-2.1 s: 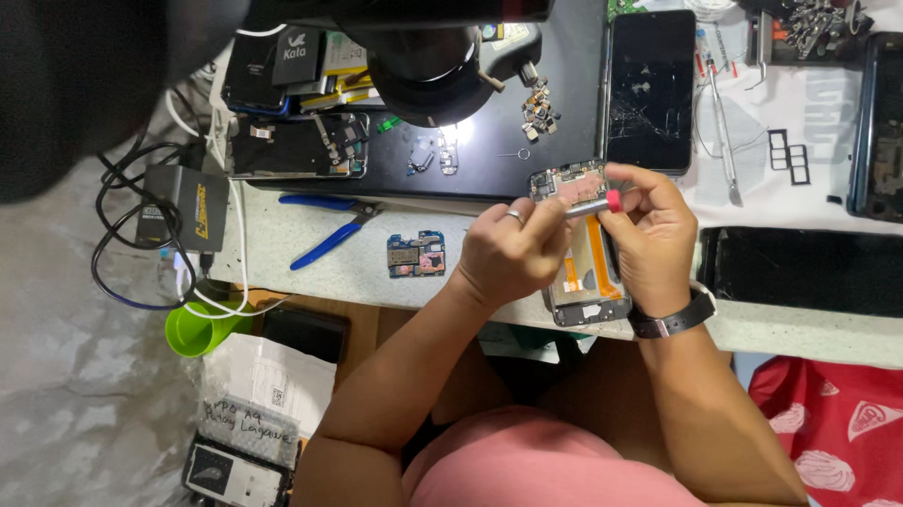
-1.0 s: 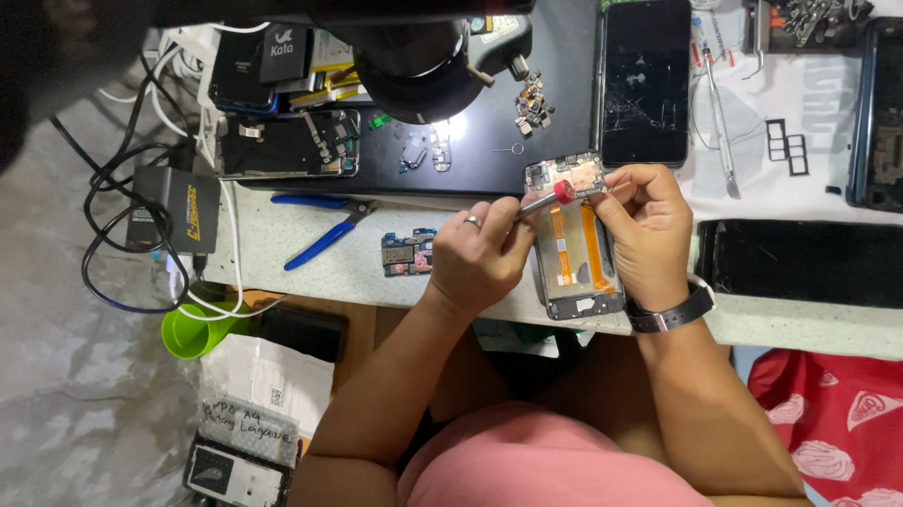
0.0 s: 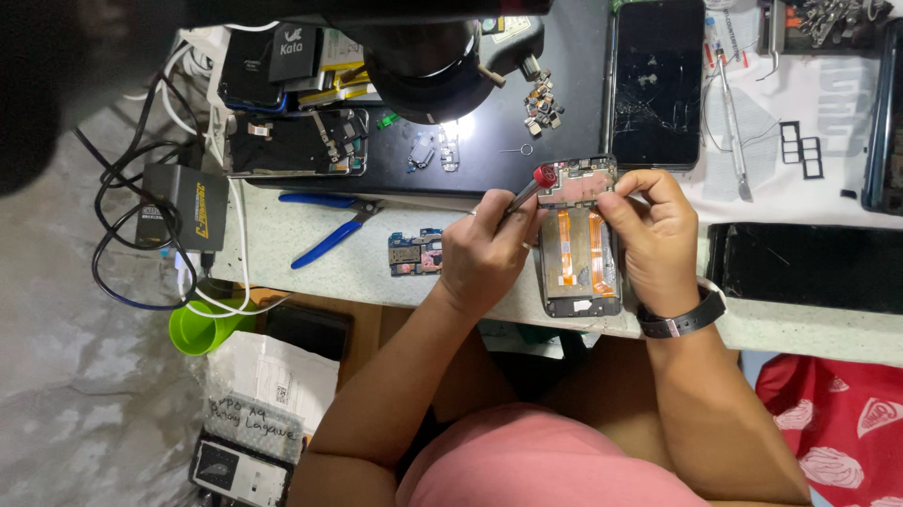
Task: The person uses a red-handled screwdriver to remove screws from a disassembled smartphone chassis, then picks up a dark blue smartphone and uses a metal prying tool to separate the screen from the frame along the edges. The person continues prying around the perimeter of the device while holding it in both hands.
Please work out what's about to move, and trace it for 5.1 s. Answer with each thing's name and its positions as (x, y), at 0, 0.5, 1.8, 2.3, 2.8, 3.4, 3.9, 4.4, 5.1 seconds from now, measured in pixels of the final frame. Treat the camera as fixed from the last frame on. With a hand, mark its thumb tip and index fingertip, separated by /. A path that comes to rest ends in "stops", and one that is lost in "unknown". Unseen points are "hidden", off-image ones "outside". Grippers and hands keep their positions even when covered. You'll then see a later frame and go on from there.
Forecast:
red-capped screwdriver: (522, 196) (513, 189) (561, 251) (497, 209) (499, 188) (499, 190) (365, 195) (352, 255) (392, 225)
phone motherboard with copper-pink shield: (578, 184) (576, 190) (576, 204) (577, 197) (568, 189) (568, 190) (440, 199) (413, 251) (412, 256)
left hand: (544, 208)/(535, 190) (540, 206)/(528, 195) (551, 254)/(551, 251) (530, 223)/(526, 216) (524, 211)/(523, 208) (525, 214)/(523, 211) (412, 228)/(403, 223) (390, 268)/(381, 261) (424, 280)/(406, 233)
right hand: (604, 199)/(619, 189) (601, 205)/(616, 196) (607, 198)/(601, 201) (596, 204)/(598, 183) (605, 199)/(602, 194) (605, 200)/(602, 197) (600, 195)/(600, 180) (596, 201)/(598, 180) (602, 205)/(608, 179)

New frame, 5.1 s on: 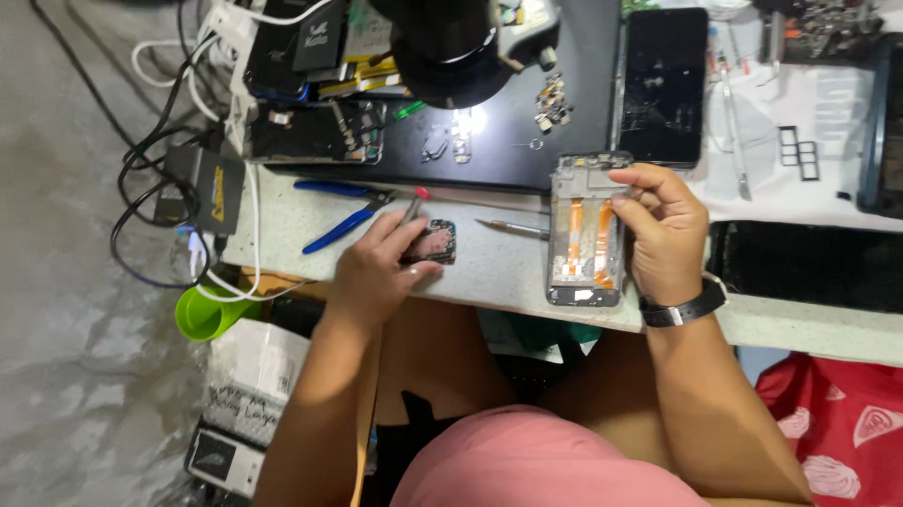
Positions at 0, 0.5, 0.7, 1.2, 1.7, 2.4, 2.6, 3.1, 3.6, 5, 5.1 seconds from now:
red-capped screwdriver: (411, 213) (402, 216) (464, 203) (567, 175) (539, 198) (555, 203) (558, 196) (565, 205) (567, 209) (531, 199) (532, 200)
phone motherboard with copper-pink shield: (429, 242) (410, 241) stops
phone chassis with orange flex cables: (588, 230) (593, 229) (592, 229) (596, 230) (612, 225) (751, 257) (893, 294) (853, 286) (841, 271) (851, 265) (851, 265)
left hand: (438, 268)/(423, 221) (419, 267)/(411, 226) (487, 240)/(484, 214) (586, 215)/(586, 183) (576, 240)/(552, 235) (580, 246)/(574, 227) (578, 234)/(572, 225) (579, 244)/(576, 237) (580, 247)/(574, 242) (527, 232)/(541, 216) (527, 232)/(541, 216)
right hand: (614, 202)/(620, 177) (617, 198)/(644, 155) (617, 199)/(634, 157) (621, 200)/(622, 163) (645, 193)/(656, 166) (759, 290)/(792, 275) (895, 329)/outside (858, 319)/(876, 332) (842, 298)/(875, 308) (653, 132)/(736, 77) (671, 119)/(747, 68)

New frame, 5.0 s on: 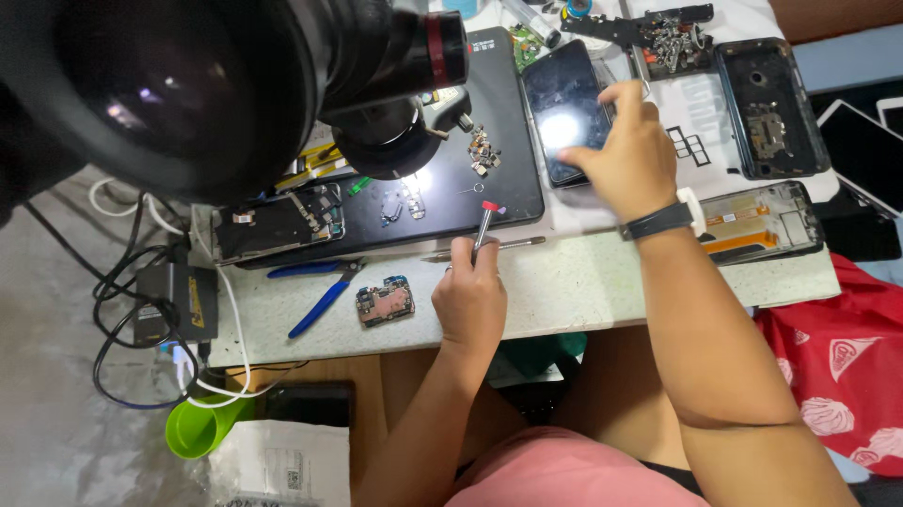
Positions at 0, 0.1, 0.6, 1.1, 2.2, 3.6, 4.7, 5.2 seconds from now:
red-capped screwdriver: (481, 232) (482, 233) (483, 228) (529, 219) (544, 232) (545, 234) (531, 223) (547, 226)
dark blue smartphone: (567, 111) (567, 113) (621, 174) (558, 205) (599, 196) (577, 203) (610, 198) (595, 202)
left hand: (486, 261)/(494, 244) (486, 261)/(494, 244) (501, 253)/(500, 236) (556, 267)/(546, 229) (572, 269)/(570, 241) (578, 285)/(567, 239) (568, 262)/(557, 231) (585, 273)/(565, 234)
right hand: (562, 155)/(608, 100) (572, 142)/(614, 92) (648, 192)/(631, 158) (565, 279)/(577, 213) (645, 228)/(582, 217) (583, 245)/(583, 202) (604, 240)/(643, 200) (589, 261)/(613, 193)

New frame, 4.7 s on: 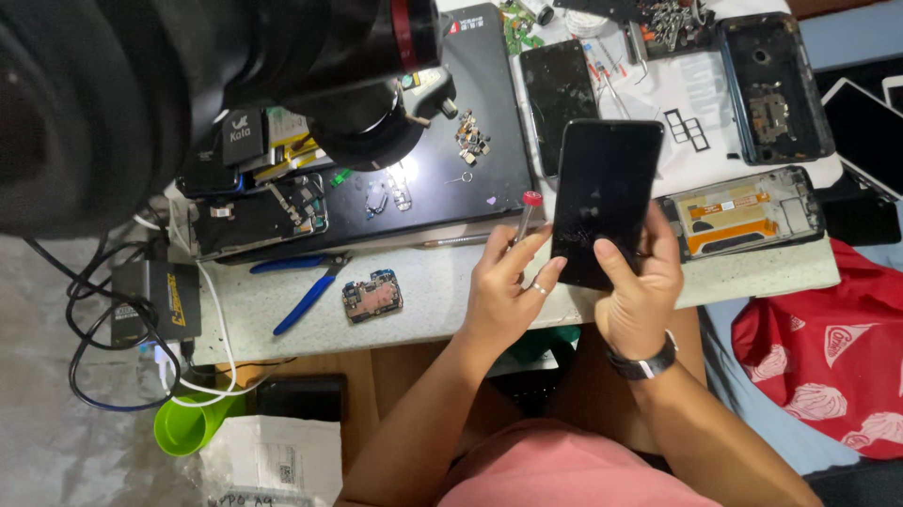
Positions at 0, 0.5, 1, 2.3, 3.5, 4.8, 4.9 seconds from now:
dark blue smartphone: (604, 203) (586, 209) (574, 218) (551, 223) (556, 221) (570, 228) (570, 230)
left hand: (561, 266)/(549, 233) (579, 277)/(558, 237) (571, 268)/(560, 232) (560, 269)/(551, 238) (554, 274)/(551, 247) (535, 267)/(543, 255) (537, 268)/(544, 257)
right hand: (599, 242)/(641, 198) (583, 266)/(609, 192) (574, 262)/(581, 203) (562, 252)/(560, 216) (561, 234)/(572, 198) (591, 221)/(606, 185) (589, 221)/(606, 185)

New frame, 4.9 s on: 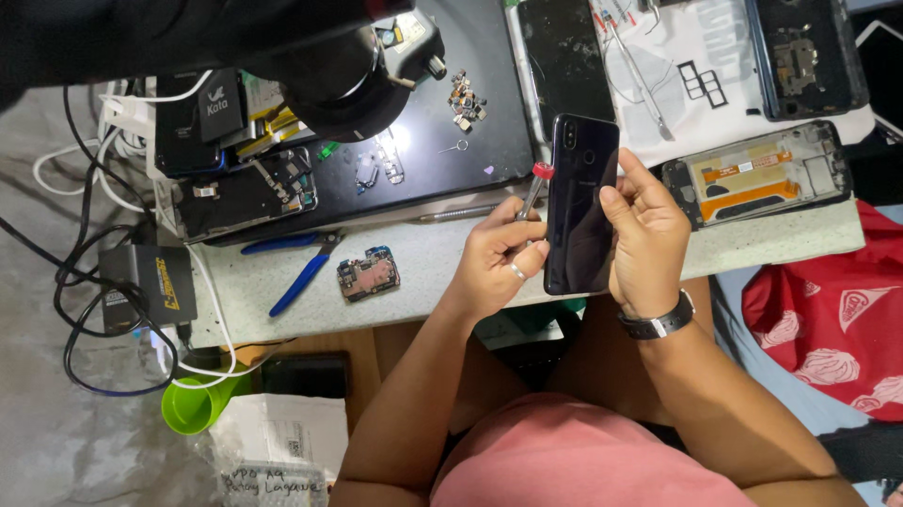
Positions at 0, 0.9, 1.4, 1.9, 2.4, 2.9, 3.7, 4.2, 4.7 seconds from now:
dark blue smartphone: (581, 204) (578, 203) (584, 198) (584, 198) (588, 199) (603, 195) (585, 193) (581, 192) (575, 190)
left hand: (545, 247)/(552, 234) (543, 246)/(551, 234) (547, 257)/(557, 233) (546, 256)/(556, 234) (546, 252)/(553, 237) (550, 231)/(549, 234) (584, 242)/(559, 196) (591, 250)/(558, 195) (588, 254)/(553, 196)
right hand: (602, 193)/(622, 153) (601, 188)/(621, 147) (604, 186)/(622, 147) (606, 185)/(625, 145) (611, 191)/(640, 150) (649, 210)/(618, 171) (605, 223)/(594, 163) (597, 211)/(587, 163) (603, 212)/(584, 160)

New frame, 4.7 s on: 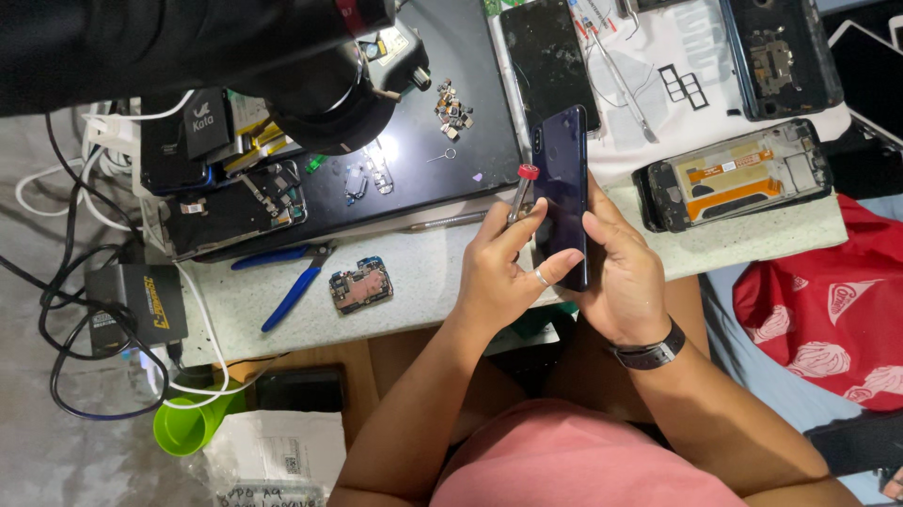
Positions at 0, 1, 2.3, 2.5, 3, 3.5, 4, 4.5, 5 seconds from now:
red-capped screwdriver: (519, 197) (514, 179) (483, 244) (479, 238) (467, 238) stops
dark blue smartphone: (562, 197) (561, 202) (618, 217) (610, 232) (654, 230) (664, 253) (674, 264) (689, 266) (687, 260)
left hand: (578, 260)/(541, 203) (575, 211)/(541, 210) (471, 246)/(485, 228) (464, 236)/(474, 222) (351, 270)/(345, 255) (455, 227)/(466, 212) (569, 240)/(584, 224) (648, 130)/(642, 127) (682, 98)/(698, 86)
right hand: (591, 217)/(570, 167) (632, 207)/(565, 169) (628, 228)/(632, 153) (631, 247)/(641, 159) (715, 222)/(639, 155) (686, 215)/(627, 184) (677, 230)/(648, 234) (702, 228)/(665, 238) (691, 220)/(660, 230)

